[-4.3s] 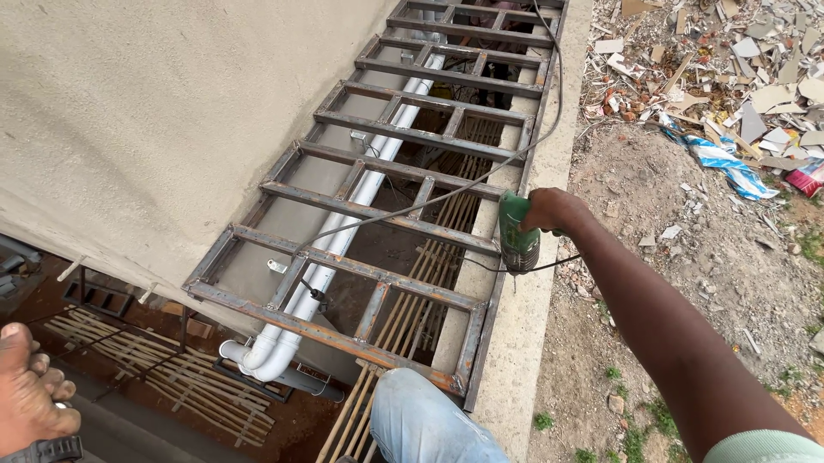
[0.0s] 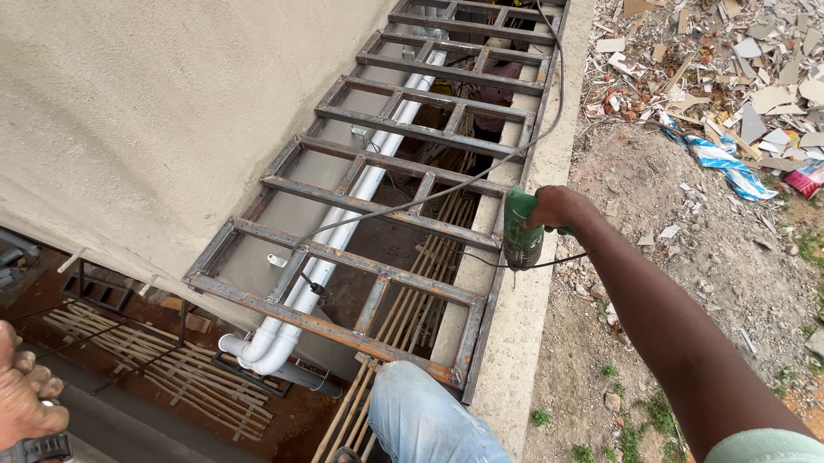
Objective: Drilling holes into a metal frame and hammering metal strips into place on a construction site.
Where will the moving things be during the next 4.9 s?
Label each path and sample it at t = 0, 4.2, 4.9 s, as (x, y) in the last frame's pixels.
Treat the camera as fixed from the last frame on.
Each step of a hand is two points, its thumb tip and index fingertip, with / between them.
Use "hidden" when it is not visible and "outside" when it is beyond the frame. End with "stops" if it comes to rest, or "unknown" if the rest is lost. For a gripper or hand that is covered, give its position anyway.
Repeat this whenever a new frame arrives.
green corded electric drill: (521, 226) (575, 210) (583, 220)
right hand: (529, 228)/(539, 215) (583, 221)/(595, 215) (582, 237)/(605, 223)

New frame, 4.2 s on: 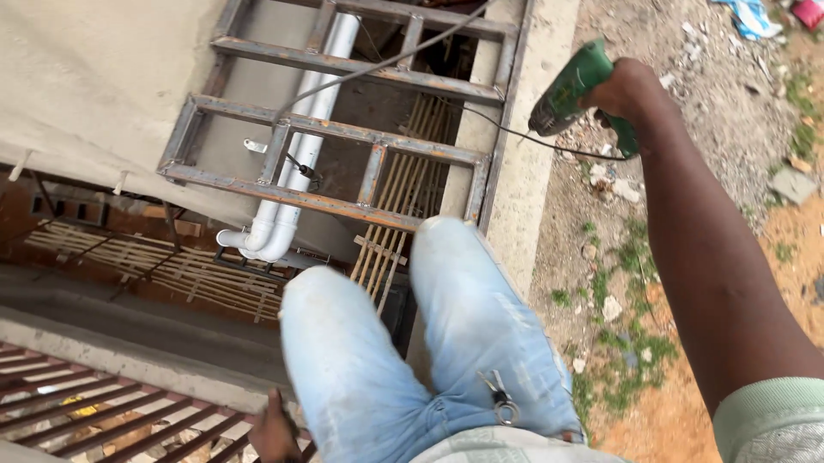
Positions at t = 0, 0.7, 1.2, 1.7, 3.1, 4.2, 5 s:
green corded electric drill: (575, 90) (583, 102) (587, 94) (575, 98) (574, 101) (585, 103) (588, 111)
right hand: (584, 105)/(598, 95) (581, 124)/(607, 105) (586, 120)/(607, 102) (577, 121)/(599, 103) (578, 119)/(591, 112) (600, 121)/(609, 111) (597, 132)/(608, 119)

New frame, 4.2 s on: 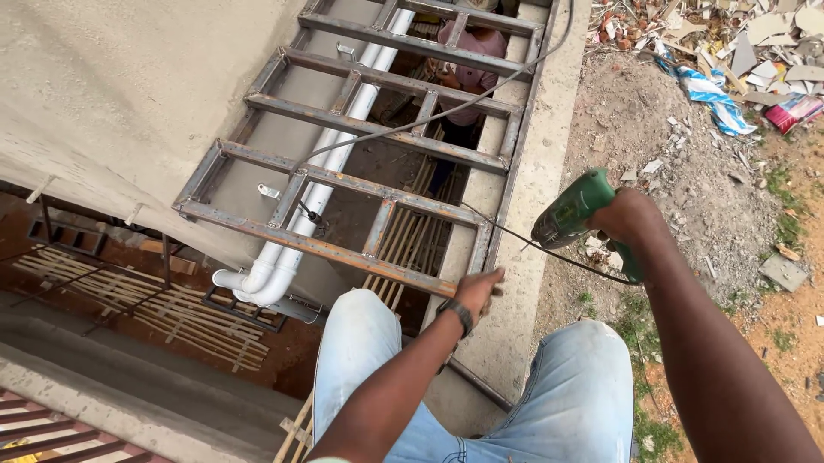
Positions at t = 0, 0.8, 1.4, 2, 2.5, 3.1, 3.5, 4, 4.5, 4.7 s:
left hand: (501, 269)/(504, 280) (486, 332)/(482, 342) (493, 341)/(487, 352) (496, 343)/(489, 354) (498, 342)/(491, 350) (498, 344)/(491, 350) (497, 343)/(490, 349) (503, 344)/(495, 353) (496, 343)/(488, 348) (493, 343)/(486, 351)

